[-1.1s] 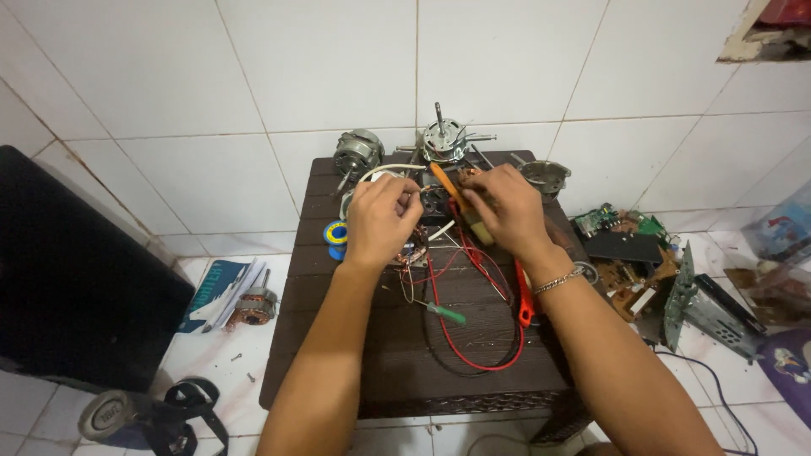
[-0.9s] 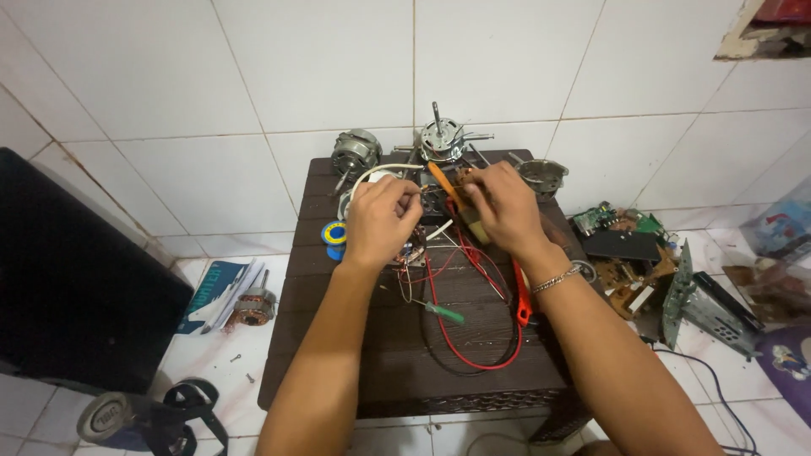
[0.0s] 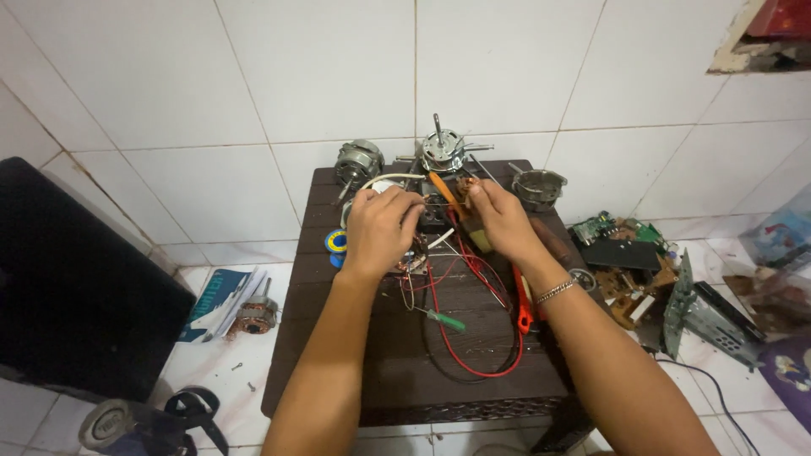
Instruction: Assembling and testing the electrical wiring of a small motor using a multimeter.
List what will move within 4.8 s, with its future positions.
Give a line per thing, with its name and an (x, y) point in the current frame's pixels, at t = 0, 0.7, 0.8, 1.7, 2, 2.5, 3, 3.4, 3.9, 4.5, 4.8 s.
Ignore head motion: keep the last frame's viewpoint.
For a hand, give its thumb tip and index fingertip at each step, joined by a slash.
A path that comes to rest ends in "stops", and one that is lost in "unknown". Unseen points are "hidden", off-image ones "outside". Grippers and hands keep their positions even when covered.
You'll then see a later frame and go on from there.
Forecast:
right hand: (474, 191)/(468, 201) (465, 204)/(467, 199) (463, 207)/(464, 204) (469, 200)/(470, 207) (473, 198)/(470, 188) (465, 200)/(466, 198) (471, 205)/(475, 210) (477, 193)/(473, 188) (464, 201)/(468, 201) (479, 196)/(476, 188) (471, 197)/(472, 190)

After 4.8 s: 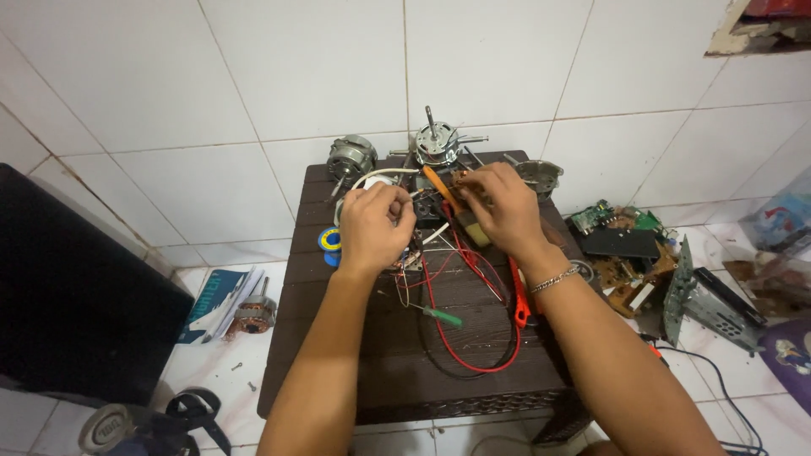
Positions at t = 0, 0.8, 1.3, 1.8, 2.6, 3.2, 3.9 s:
right hand: (464, 189)/(465, 182) (460, 197)/(460, 190) (460, 196)/(459, 189) (457, 199)/(461, 193) (458, 203)/(463, 201) (453, 211)/(455, 196) (455, 196)/(453, 196)

